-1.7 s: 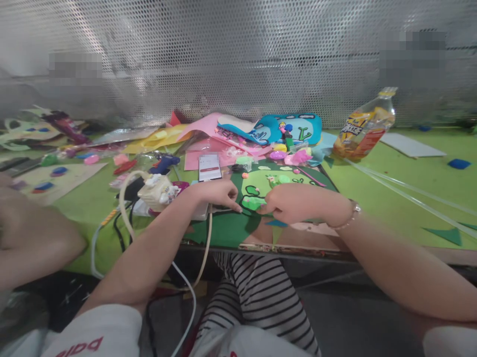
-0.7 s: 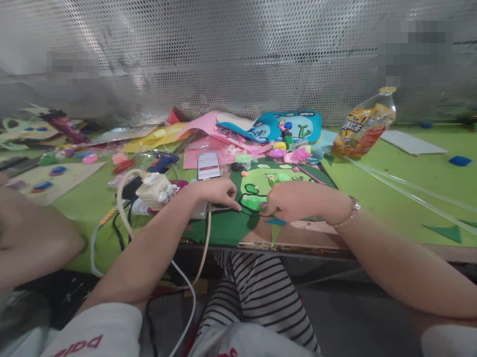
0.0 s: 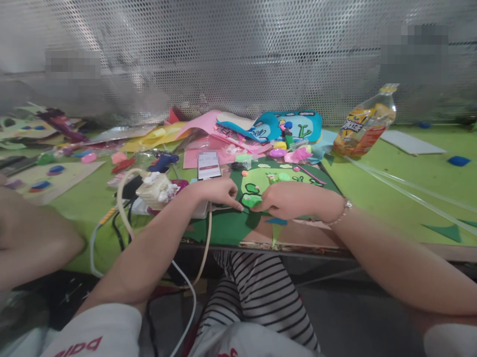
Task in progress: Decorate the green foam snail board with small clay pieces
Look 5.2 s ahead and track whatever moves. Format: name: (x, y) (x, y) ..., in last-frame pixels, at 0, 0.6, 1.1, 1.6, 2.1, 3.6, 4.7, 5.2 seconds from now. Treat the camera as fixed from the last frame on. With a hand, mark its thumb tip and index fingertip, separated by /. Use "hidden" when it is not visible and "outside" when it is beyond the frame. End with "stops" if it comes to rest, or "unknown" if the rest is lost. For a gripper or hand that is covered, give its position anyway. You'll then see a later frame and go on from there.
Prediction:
left hand: (243, 211)/(227, 202) (243, 210)/(227, 202) (243, 210)/(227, 202) (243, 209)/(227, 202) (244, 206)/(226, 202) (245, 211)/(228, 203) (264, 212)/(233, 203) (262, 212)/(233, 202)

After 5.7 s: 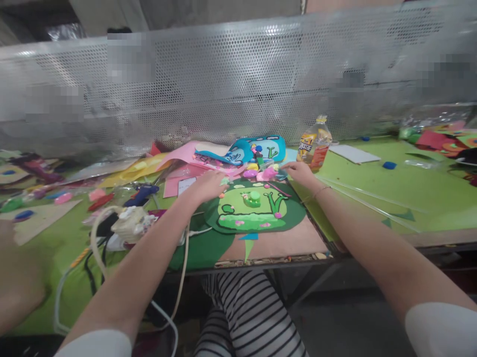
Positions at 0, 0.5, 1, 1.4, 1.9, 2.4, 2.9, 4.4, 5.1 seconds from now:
dark clay lump in clear wrap: (217, 188) (221, 185) (224, 183) (235, 183) (236, 188) (240, 193) (242, 193) (240, 188) (240, 192)
left hand: (227, 188)/(226, 183) (229, 199)/(228, 186) (222, 187)/(224, 184) (236, 185)/(241, 177) (247, 197)/(247, 183) (252, 202)/(243, 199) (253, 202)/(249, 198) (250, 193)/(244, 196) (253, 199)/(249, 194)
right hand: (288, 170)/(281, 170) (284, 172)/(276, 172) (267, 178)/(259, 178) (254, 191)/(239, 185) (253, 191)/(239, 186) (249, 195)/(245, 197) (253, 193)/(251, 194) (259, 186)/(254, 183) (252, 192)/(249, 190)

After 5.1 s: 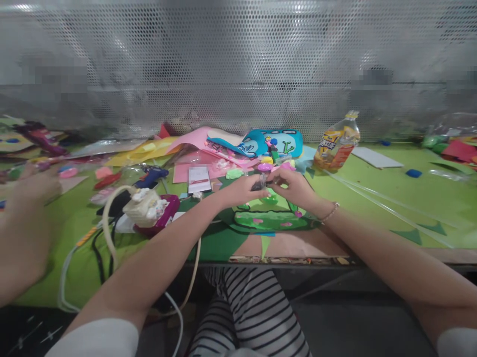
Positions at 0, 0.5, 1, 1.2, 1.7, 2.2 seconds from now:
right hand: (271, 186)/(268, 184) (267, 192)/(265, 190) (281, 163)/(278, 169) (280, 166)/(278, 177) (249, 192)/(231, 180) (243, 207)/(233, 177)

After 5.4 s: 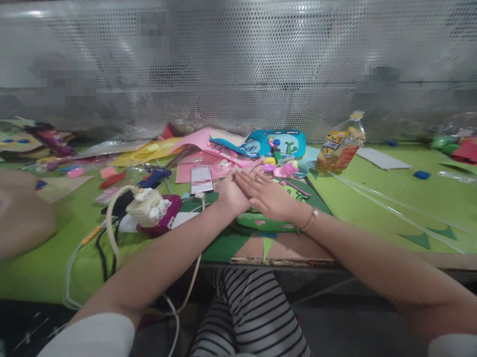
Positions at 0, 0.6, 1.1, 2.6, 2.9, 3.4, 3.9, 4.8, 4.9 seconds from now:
thin dark clay strip: hidden hidden hidden (250, 182) (238, 178) (239, 177) (239, 176) (246, 176) (249, 179)
right hand: (247, 209)/(234, 182) (256, 192)/(243, 168) (244, 210)/(231, 182) (264, 182)/(245, 167) (258, 195)/(241, 178) (252, 205)/(235, 183) (252, 200)/(238, 182) (258, 187)/(245, 171) (263, 180)/(248, 168)

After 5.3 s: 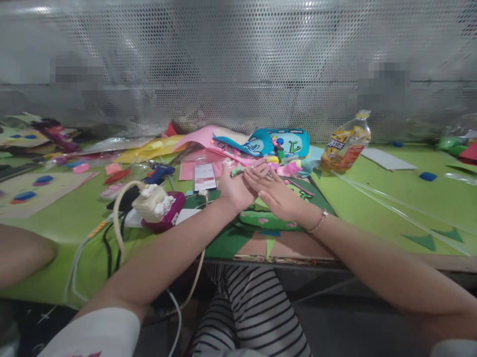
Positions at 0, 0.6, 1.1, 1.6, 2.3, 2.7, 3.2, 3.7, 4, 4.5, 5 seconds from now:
thin dark clay strip: (251, 177) (247, 178) (245, 174) (249, 175) (254, 176) (251, 181) (255, 181) (259, 184) (259, 184) (261, 183) (267, 180)
left hand: (225, 162)/(261, 161) (220, 163)/(254, 158) (222, 162)/(255, 159) (223, 163)/(254, 163) (235, 162)/(264, 162) (247, 166)/(266, 168) (244, 165)/(264, 166) (253, 170)/(268, 174) (255, 172)/(270, 177) (262, 177)/(273, 179) (265, 176)/(271, 178)
right hand: (257, 194)/(243, 176) (266, 183)/(249, 173) (256, 192)/(242, 181) (255, 194)/(242, 182) (261, 184)/(249, 184) (257, 191)/(248, 193) (261, 185)/(254, 186) (268, 181)/(262, 174) (267, 179)/(262, 180) (270, 178)/(264, 178) (271, 168)/(269, 167)

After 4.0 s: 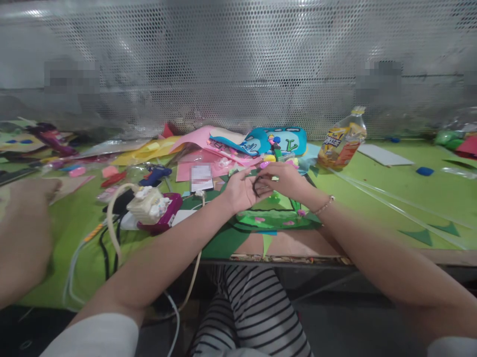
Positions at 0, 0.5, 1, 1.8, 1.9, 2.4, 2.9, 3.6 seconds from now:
thin dark clay strip: (255, 183) (258, 182) (263, 179) (268, 175) (268, 174) (268, 173) (266, 174) (263, 178)
left hand: (251, 172)/(266, 176) (258, 176)/(269, 178) (261, 175)/(267, 177) (267, 183)/(265, 180) (268, 183)/(266, 180) (264, 180)/(264, 177) stops
right hand: (263, 178)/(258, 179) (266, 177)/(260, 177) (267, 167)/(264, 166) (269, 165)/(267, 167) (269, 165)/(268, 167) (269, 164)/(270, 168) (269, 170)/(268, 171) (266, 179)/(263, 176)

